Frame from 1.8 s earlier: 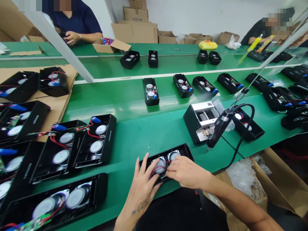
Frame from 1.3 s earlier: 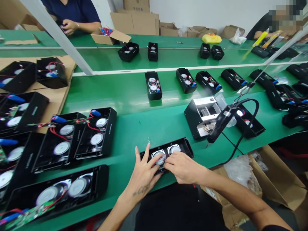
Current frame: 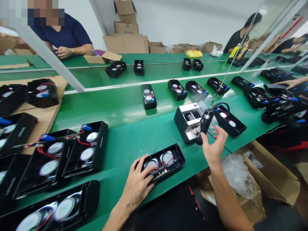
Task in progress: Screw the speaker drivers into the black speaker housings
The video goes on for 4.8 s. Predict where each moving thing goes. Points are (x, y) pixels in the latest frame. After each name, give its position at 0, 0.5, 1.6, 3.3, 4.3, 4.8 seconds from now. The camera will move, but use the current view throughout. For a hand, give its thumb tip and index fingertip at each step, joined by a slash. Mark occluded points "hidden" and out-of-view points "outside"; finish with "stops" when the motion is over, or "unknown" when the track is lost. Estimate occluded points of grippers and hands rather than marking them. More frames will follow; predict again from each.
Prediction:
black speaker housing with two drivers: (163, 164) (159, 162) (162, 157) stops
black corded electric screwdriver: (205, 126) (230, 124) (215, 115) hidden hidden hidden
left hand: (154, 178)/(153, 179) (153, 173)/(154, 175) (156, 168)/(155, 171) (157, 168)/(156, 171) (161, 168)/(163, 166) (160, 167)/(163, 166)
right hand: (200, 134)/(209, 128) (210, 127)/(212, 121) (196, 122)/(204, 115) unknown

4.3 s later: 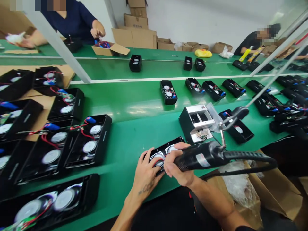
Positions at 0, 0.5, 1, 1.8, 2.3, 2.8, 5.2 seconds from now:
black speaker housing with two drivers: (165, 156) (164, 155) (162, 156) (169, 153) (169, 154) (164, 155) (141, 91)
black corded electric screwdriver: hidden hidden (176, 155) (253, 120) (247, 139) (182, 152) (215, 144)
left hand: (163, 168)/(165, 166) (162, 167)/(165, 166) (163, 167)/(164, 167) (159, 165)/(159, 168) (161, 167)/(160, 169) (164, 168)/(166, 160) (151, 95)/(146, 92)

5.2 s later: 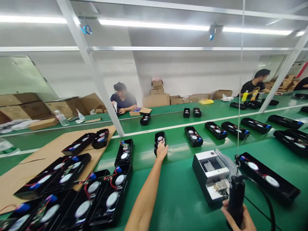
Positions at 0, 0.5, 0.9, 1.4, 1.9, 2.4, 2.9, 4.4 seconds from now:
black speaker housing with two drivers: (160, 143) (169, 142) stops
black speaker housing with two drivers: (125, 153) (137, 172) (149, 192) (170, 227) outside (181, 230) outside (188, 218)
black corded electric screwdriver: (236, 200) (225, 182) stops
right hand: (224, 207)/(226, 201) (226, 219)/(227, 209) (187, 202)/(181, 189) (181, 223)/(168, 208) outside outside/(181, 230) outside outside

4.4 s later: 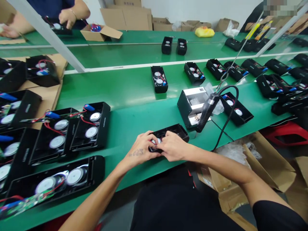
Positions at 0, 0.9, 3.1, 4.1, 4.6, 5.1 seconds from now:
black speaker housing with two drivers: (167, 140) (169, 137) (169, 136) (162, 140) (162, 141) (162, 136)
black corded electric screwdriver: (207, 112) (240, 102) (247, 103) (200, 131) (175, 145) (198, 136)
left hand: (159, 156)/(157, 154) (159, 151)/(161, 153) (161, 149)/(161, 152) (163, 154)/(164, 152) (161, 153)/(165, 151) (161, 151)/(160, 152)
right hand: (162, 154)/(159, 152) (217, 101)/(225, 98) (222, 100)/(229, 99) unknown

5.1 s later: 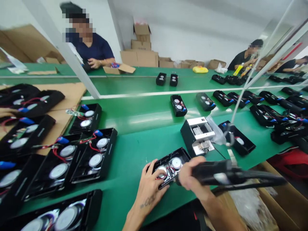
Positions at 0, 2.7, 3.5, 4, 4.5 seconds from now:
black speaker housing with two drivers: (169, 167) (165, 111) stops
black speaker housing with two drivers: (87, 119) (147, 153) (162, 173) (170, 172) (172, 173)
black corded electric screwdriver: (209, 173) (222, 141) stops
left hand: (166, 183)/(165, 184) (140, 156)/(135, 148) (155, 180)/(157, 176) (161, 187)/(153, 172) (161, 190)/(164, 187)
right hand: (186, 175)/(187, 167) (152, 164)/(150, 143) (166, 174)/(160, 169) (172, 178)/(168, 181) (177, 189)/(171, 192)

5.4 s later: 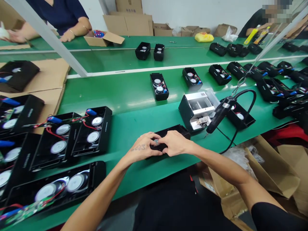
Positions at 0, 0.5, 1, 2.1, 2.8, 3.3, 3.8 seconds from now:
black speaker housing with two drivers: (167, 141) (168, 141) (167, 147) stops
black corded electric screwdriver: (220, 116) (220, 116) (220, 116) (236, 105) (225, 142) (210, 149) (224, 144)
left hand: (163, 153)/(156, 153) (162, 154)/(158, 152) (161, 160)/(160, 158) (160, 157)/(161, 158) (161, 159)/(161, 159) (162, 161)/(162, 159) (161, 157)/(161, 159)
right hand: (164, 150)/(159, 146) (164, 152)/(159, 148) (189, 133)/(190, 124) (212, 106)/(218, 103) (192, 146)/(196, 137) (179, 151)/(186, 145) (192, 139)/(198, 134)

